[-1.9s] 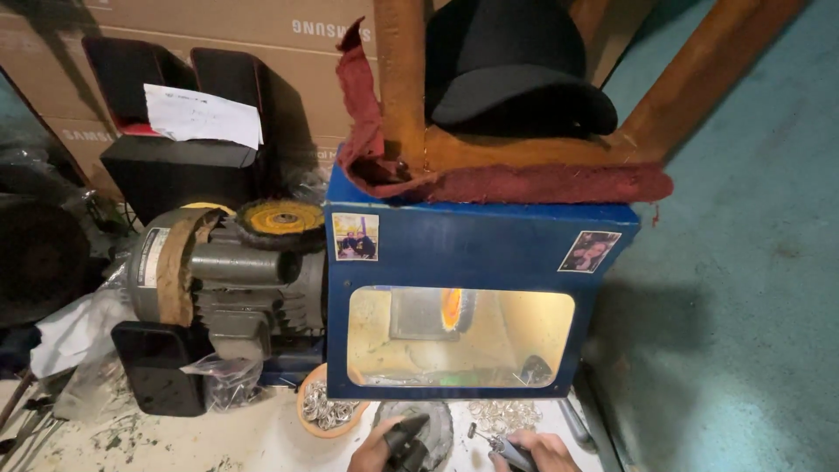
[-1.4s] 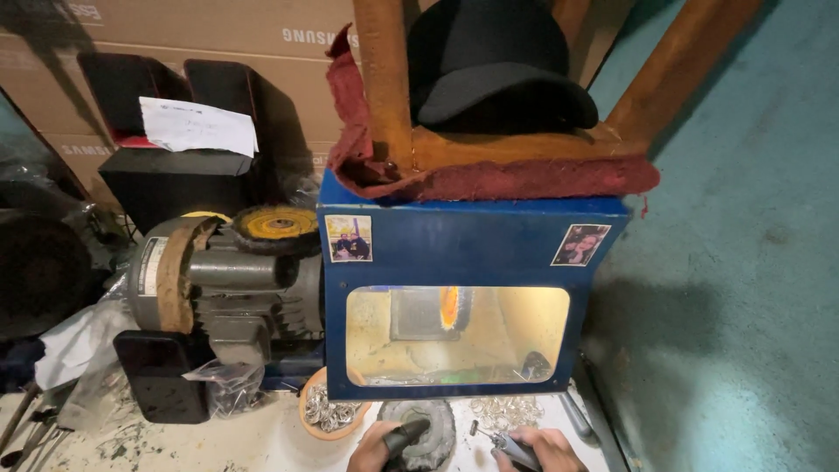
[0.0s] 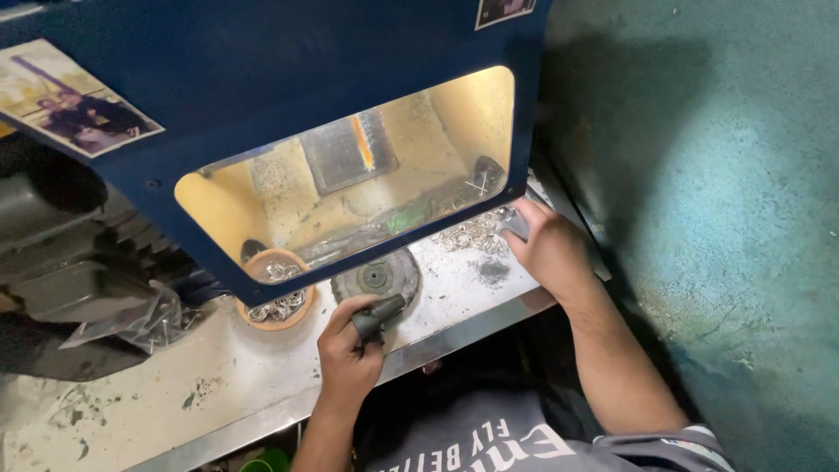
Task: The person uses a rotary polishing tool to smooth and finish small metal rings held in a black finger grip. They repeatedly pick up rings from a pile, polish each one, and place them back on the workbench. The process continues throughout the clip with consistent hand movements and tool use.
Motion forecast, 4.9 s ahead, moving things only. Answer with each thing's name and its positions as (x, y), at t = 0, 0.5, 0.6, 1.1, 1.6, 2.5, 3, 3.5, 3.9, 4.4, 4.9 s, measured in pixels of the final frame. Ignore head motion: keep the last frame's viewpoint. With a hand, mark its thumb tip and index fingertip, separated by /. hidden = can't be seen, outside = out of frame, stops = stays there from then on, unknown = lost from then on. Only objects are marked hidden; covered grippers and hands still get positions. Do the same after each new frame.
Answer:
grey rotary polishing handpiece: (516, 223) (497, 259) (464, 273) (406, 278) (405, 286) (413, 277) (421, 274) (447, 244) (453, 242) (454, 287) (440, 292)
left hand: (369, 333)/(384, 305) (367, 338)/(383, 314) (371, 336)/(384, 318) (357, 327)/(367, 321) (355, 336)/(372, 328) (399, 323)/(375, 306) (374, 325)/(379, 311) (375, 327)/(380, 310) (395, 315)/(384, 308) (397, 313)/(385, 309) (410, 311)/(388, 307)
right hand: (504, 235)/(511, 213) (486, 276)/(490, 256) (448, 288)/(454, 266) (398, 299)/(392, 268) (400, 305)/(392, 276) (399, 301)/(408, 257) (407, 301)/(415, 253) (441, 249)/(454, 236) (442, 247)/(456, 225) (436, 297)/(439, 279) (419, 302)/(424, 283)

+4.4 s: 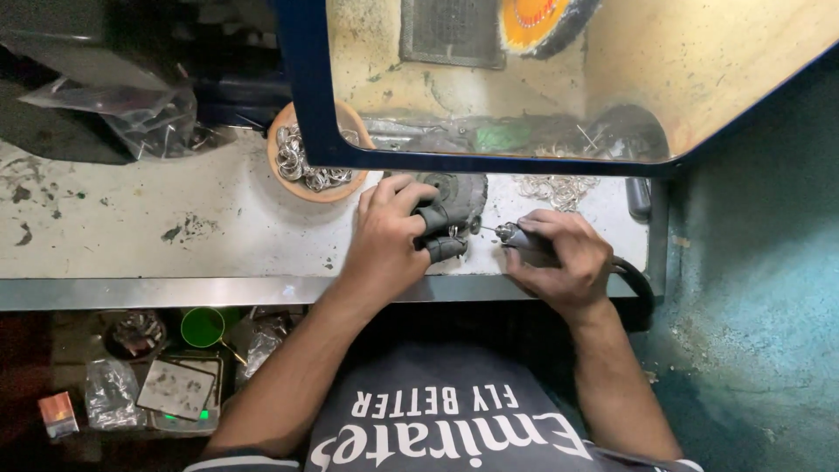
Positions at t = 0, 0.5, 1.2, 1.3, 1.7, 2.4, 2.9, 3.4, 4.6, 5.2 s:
grey rotary polishing handpiece: (531, 243) (511, 241) stops
left hand: (445, 239)/(435, 230) (463, 244)/(440, 229) (464, 246)/(443, 227) (462, 248)/(440, 229) (465, 243)/(444, 228) (464, 244)/(445, 225) (460, 244)/(443, 226) stops
right hand: (504, 243)/(520, 227) (482, 240)/(498, 222) stops

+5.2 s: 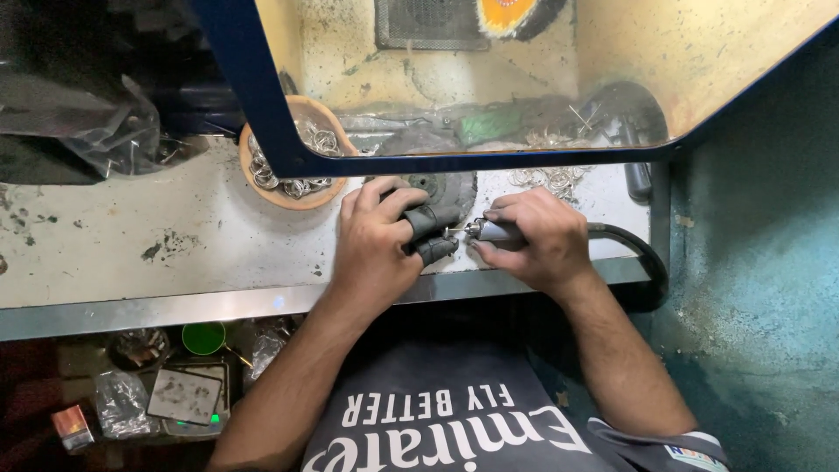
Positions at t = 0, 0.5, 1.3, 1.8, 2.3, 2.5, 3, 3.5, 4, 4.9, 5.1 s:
grey rotary polishing handpiece: (501, 232) (501, 233) (500, 232) (501, 233) (501, 232) (500, 232) (502, 230) (503, 234) (560, 232) stops
small silver ring: (446, 233) (447, 233) (446, 233) (446, 234) (445, 233) (444, 232) (445, 231) (446, 233) (429, 248) hidden hidden
left hand: (450, 242)/(427, 230) (448, 243)/(426, 230) (456, 244)/(432, 227) (452, 243)/(430, 227) (455, 242)/(434, 226) (455, 243)/(433, 225) (454, 241)/(432, 225) (450, 242)/(429, 228) (460, 275)/(437, 230) (417, 206)/(436, 192) (417, 212)/(434, 205)
right hand: (473, 236)/(491, 218) (474, 236)/(489, 220) (476, 236)/(491, 220) (474, 239)/(490, 221) (475, 237)/(492, 220) (472, 236)/(492, 219) (473, 234)/(493, 216) (477, 237)/(492, 221) (526, 226)/(559, 216) (530, 222)/(559, 214) (523, 225)/(556, 217)

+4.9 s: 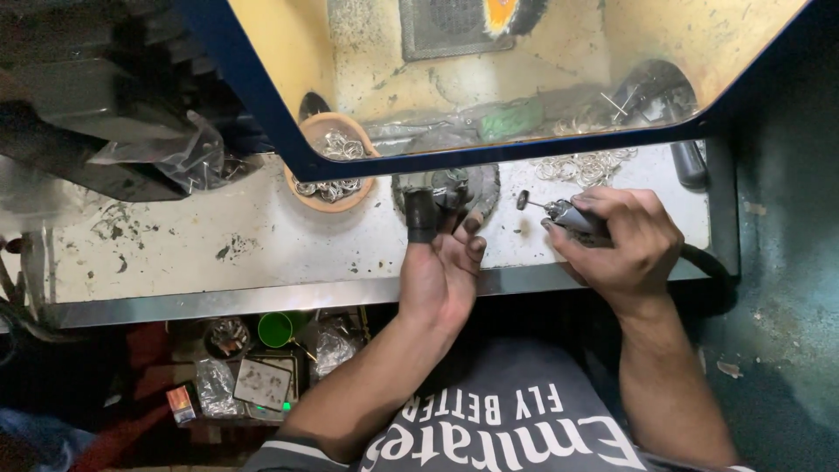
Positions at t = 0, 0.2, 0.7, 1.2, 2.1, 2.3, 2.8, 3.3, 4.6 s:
grey rotary polishing handpiece: (582, 223) (580, 221) (582, 220) (579, 217) (602, 251) (548, 276) (514, 290) (498, 317) (545, 298)
left hand: (434, 203)/(457, 190) (435, 209)/(451, 201) (376, 247)/(337, 211) (330, 221)/(297, 185) (426, 290)/(444, 266) (418, 293)/(447, 275) (428, 282)/(428, 246) (452, 329)/(438, 274) (465, 318)/(474, 295)
right hand: (552, 215)/(582, 204) (544, 218)/(579, 207) (553, 216)/(581, 205) (557, 212)/(584, 200) (556, 260)/(581, 225) (501, 294)/(510, 258) (472, 315)/(480, 265) (464, 344)/(461, 307) (506, 310)/(507, 279)

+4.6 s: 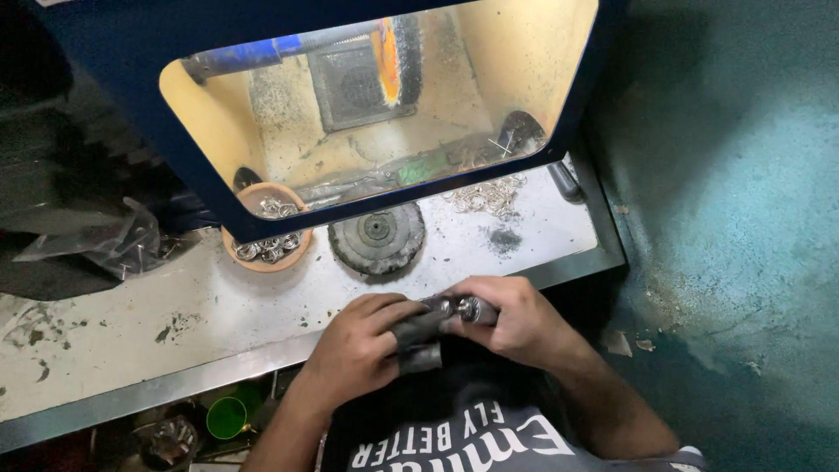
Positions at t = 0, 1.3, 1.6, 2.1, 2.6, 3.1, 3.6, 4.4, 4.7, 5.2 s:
grey rotary polishing handpiece: (478, 311) (491, 153) (508, 157) (449, 230) (422, 224) (418, 231) (414, 241) (465, 220) (465, 210) (469, 206)
small silver ring: hidden hidden hidden hidden (397, 242) (392, 257) (396, 261) (400, 259) stops
left hand: (416, 346)/(419, 322) (387, 311)/(379, 268) (387, 312)/(378, 270) (379, 306)/(368, 270) (377, 295)/(367, 270) (392, 298)/(369, 266) (388, 287)/(377, 264) (407, 271)/(379, 255) (401, 264)/(378, 255) (395, 265)/(375, 253)
right hand: (448, 329)/(444, 301) (490, 158)/(479, 152) (491, 169)/(496, 146) (432, 251)/(422, 219) (404, 244)/(401, 205) (400, 254)/(395, 210) (401, 261)/(397, 216) (453, 223)/(469, 200) (457, 214)/(474, 189) (460, 207)/(479, 196)

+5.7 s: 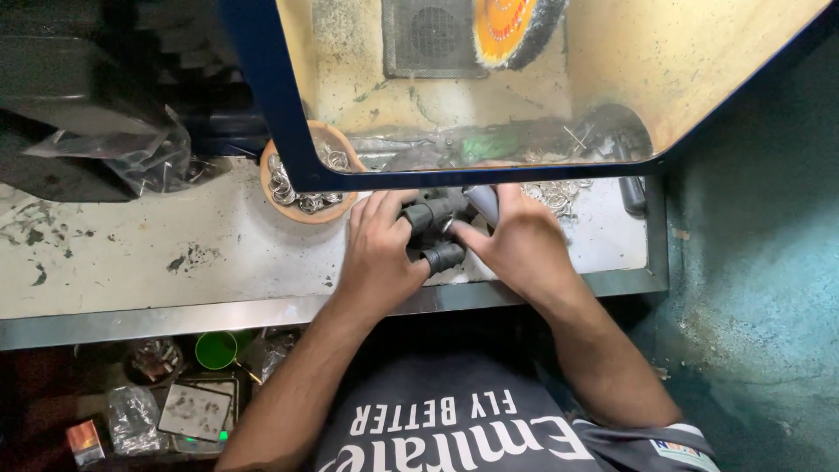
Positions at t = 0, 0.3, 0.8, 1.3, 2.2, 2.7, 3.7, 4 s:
grey rotary polishing handpiece: (484, 202) (485, 199) (526, 223) (505, 245) (496, 241) stops
left hand: (445, 244)/(423, 227) (460, 253)/(427, 225) (454, 256)/(431, 236) (446, 251)/(430, 239) (457, 252)/(432, 238) (452, 254)/(432, 240) (446, 251)/(432, 241) (454, 251)/(434, 239)
right hand: (459, 231)/(496, 195) (461, 235)/(498, 201) (506, 229)/(533, 199) (479, 252)/(500, 234) (471, 249)/(487, 229) stops

